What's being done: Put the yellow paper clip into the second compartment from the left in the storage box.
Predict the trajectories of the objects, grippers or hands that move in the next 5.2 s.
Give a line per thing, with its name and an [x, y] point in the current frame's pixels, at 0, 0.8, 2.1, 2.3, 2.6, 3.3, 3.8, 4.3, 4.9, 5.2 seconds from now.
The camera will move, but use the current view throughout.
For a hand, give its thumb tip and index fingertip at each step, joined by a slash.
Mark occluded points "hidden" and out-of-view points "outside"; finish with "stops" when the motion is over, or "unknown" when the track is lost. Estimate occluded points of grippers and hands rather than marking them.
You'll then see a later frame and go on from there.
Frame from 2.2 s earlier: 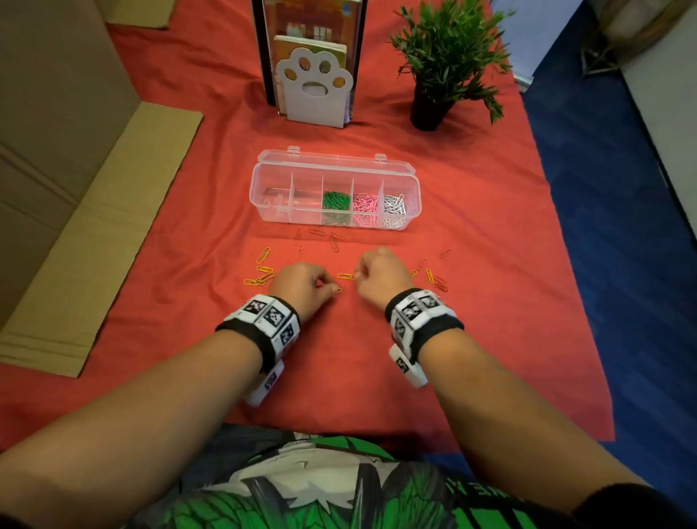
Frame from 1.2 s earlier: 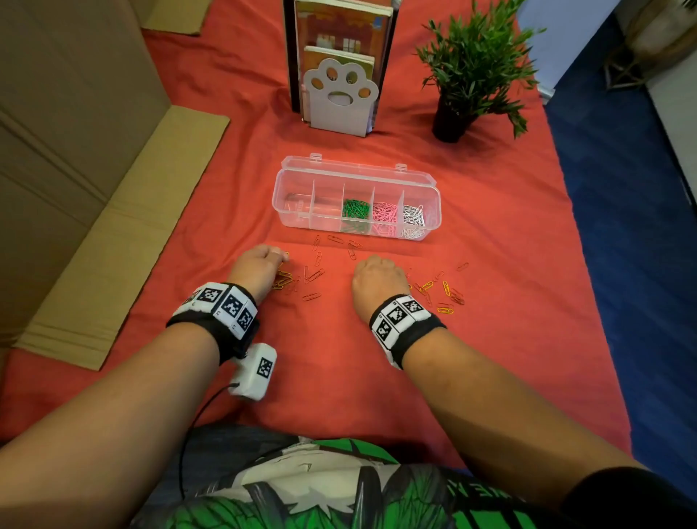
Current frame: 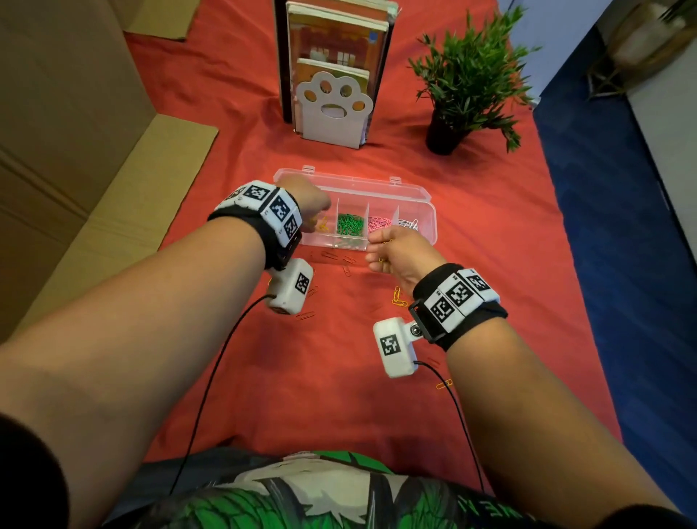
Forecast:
small bunch of yellow paper clips: [443, 308] [443, 308] [443, 308] [443, 308] hidden hidden hidden [462, 289] [467, 286] [470, 284]
left hand: [326, 203]/[318, 201] [280, 278]/[276, 263] [404, 302]/[404, 293] [401, 309]/[404, 298] [387, 309]/[384, 304] [400, 305]/[394, 299] [380, 271]/[384, 280] [392, 288]/[390, 287] [364, 307]/[357, 319] [354, 348]/[344, 341]
right hand: [383, 253]/[371, 242] [371, 252]/[351, 249] [443, 357]/[434, 360] [458, 327]/[454, 324] [441, 304]/[450, 294] [440, 296]/[435, 294] [431, 306]/[421, 297] [457, 299]/[460, 308] [443, 327]/[444, 319] [447, 316]/[446, 310]

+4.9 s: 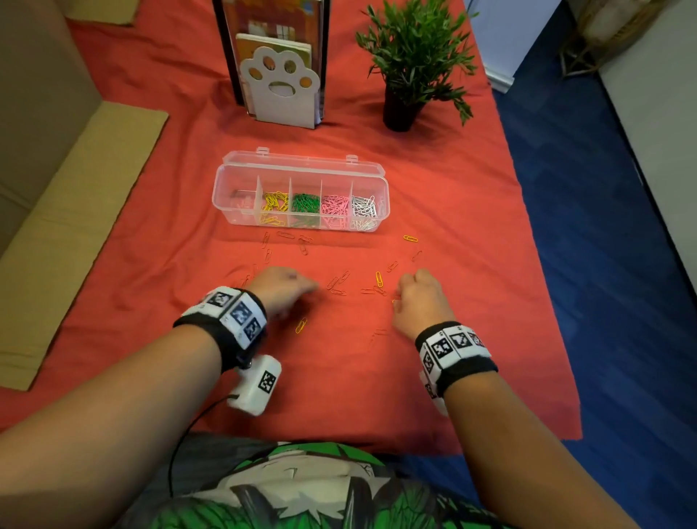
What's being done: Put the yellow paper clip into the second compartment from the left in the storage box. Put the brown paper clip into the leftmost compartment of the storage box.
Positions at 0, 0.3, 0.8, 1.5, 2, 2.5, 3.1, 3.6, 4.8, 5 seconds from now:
small bunch of yellow paper clips: hidden hidden [339, 279] [315, 252] [295, 230] hidden hidden hidden hidden hidden
small bunch of yellow paper clips: [418, 255] [422, 254] [427, 252] [400, 243] [378, 236] [353, 218] hidden hidden hidden hidden
left hand: [317, 282]/[310, 294] [311, 324]/[301, 318] [345, 261]/[353, 258] [375, 278]/[370, 274] [294, 217]/[307, 213] [265, 167]/[265, 164] [221, 268]/[229, 263] [237, 284]/[244, 279] [245, 282]/[247, 277] [244, 280]/[247, 279]
right hand: [400, 299]/[402, 291] [403, 288]/[404, 283] [427, 237]/[422, 235] [415, 241]/[413, 233] [374, 222]/[365, 218] [353, 228]/[333, 219] [299, 222]/[293, 229] [301, 240]/[299, 228] [315, 249]/[303, 233] [318, 254]/[306, 244]

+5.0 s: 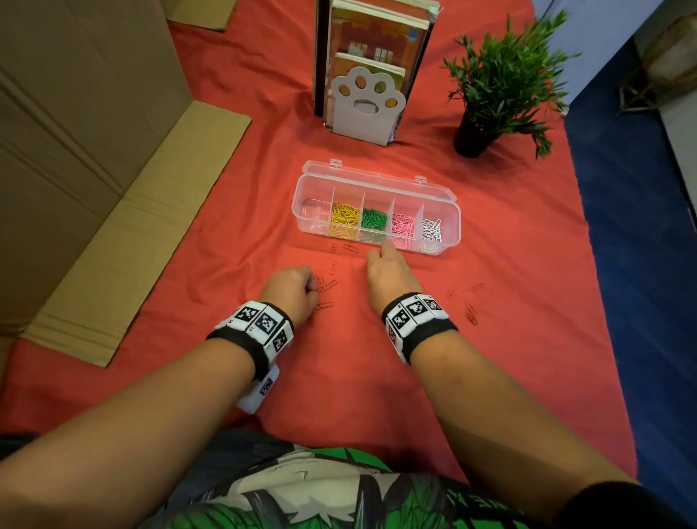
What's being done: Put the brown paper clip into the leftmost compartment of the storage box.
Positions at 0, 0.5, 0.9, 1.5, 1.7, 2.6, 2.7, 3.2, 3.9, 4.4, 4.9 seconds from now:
bunch of brown paper clips: [326, 289] [326, 289] [331, 283] hidden hidden [301, 283] hidden hidden hidden hidden hidden
left hand: [311, 289]/[314, 288] [312, 266]/[316, 270] [334, 284]/[322, 272] [312, 274]/[322, 269] [311, 272]/[321, 269] [301, 272]/[314, 269] [307, 271]/[314, 272] [323, 287]/[317, 290] [346, 270]/[344, 268] [342, 280]/[339, 273] [346, 290]/[328, 282]
right hand: [384, 273]/[372, 261] [388, 268]/[373, 262] [385, 279]/[375, 266] [362, 263]/[353, 266] [366, 257]/[360, 259] [354, 248]/[361, 258] [352, 245]/[357, 253] [336, 267]/[329, 243] [387, 290]/[379, 277] [455, 328]/[453, 298] [450, 326]/[453, 305]

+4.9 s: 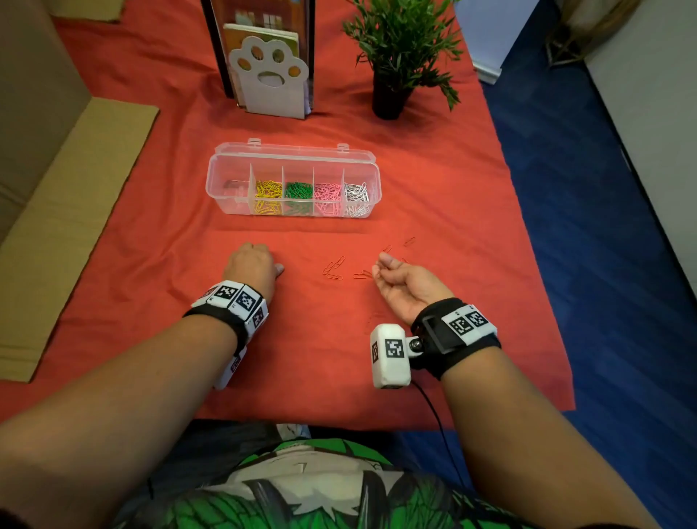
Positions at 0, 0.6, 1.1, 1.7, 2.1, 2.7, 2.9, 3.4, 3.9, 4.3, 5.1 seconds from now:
bunch of brown paper clips: hidden hidden hidden hidden hidden hidden [317, 262] hidden hidden hidden [236, 184]
bunch of brown paper clips: [364, 275] [364, 275] [364, 275] [364, 275] [364, 275] [378, 249] [383, 241] hidden hidden hidden hidden
left hand: [279, 263]/[261, 259] [297, 256]/[301, 253] [344, 268]/[330, 265] [315, 248]/[317, 246] [340, 271]/[332, 267] [326, 254]/[325, 251] [320, 245]/[331, 241] [346, 258]/[334, 260] [344, 271]/[334, 270] [338, 261]/[335, 268] [220, 148]/[222, 153]
right hand: [380, 279]/[377, 257] [406, 263]/[414, 262] [391, 260]/[401, 257] [387, 245]/[382, 246] [374, 265]/[392, 271] [364, 256]/[366, 259] [381, 246]/[382, 239] [395, 238]/[405, 248] [385, 252]/[386, 241] [384, 251]/[383, 241] [320, 221]/[321, 220]

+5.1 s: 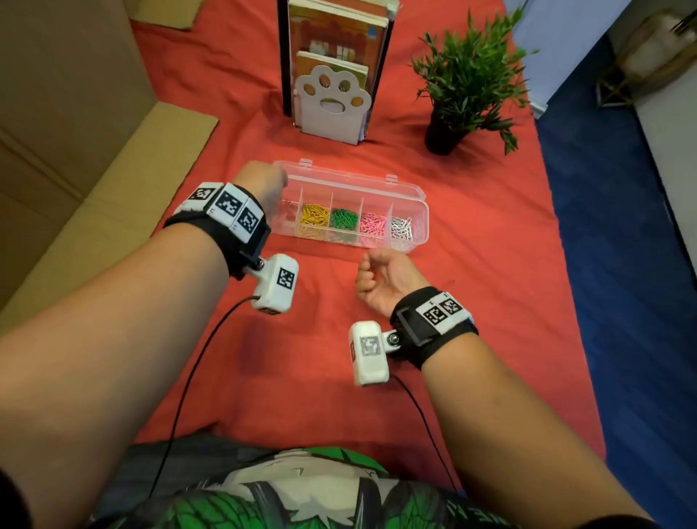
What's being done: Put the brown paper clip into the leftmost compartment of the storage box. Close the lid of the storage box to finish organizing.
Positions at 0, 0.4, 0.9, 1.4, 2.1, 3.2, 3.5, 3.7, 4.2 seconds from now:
clear plastic storage box with lid: [346, 208] [346, 208] [346, 208] [346, 208] [346, 208] [346, 208] [346, 208] [346, 208] [336, 223]
left hand: [279, 173]/[278, 176] [262, 210]/[263, 198] [260, 210]/[258, 196] [373, 326]/[379, 319] [395, 354]/[403, 352] [280, 183]/[282, 173] [266, 200]/[263, 191] [263, 214]/[267, 205] [254, 226]/[257, 209]
right hand: [366, 257]/[369, 258] [325, 212]/[321, 193] [321, 201]/[305, 180] [468, 286]/[452, 282] [444, 306]/[433, 297] [373, 280]/[376, 272] [344, 228]/[342, 237] [306, 199]/[302, 211] [417, 210]/[422, 197]

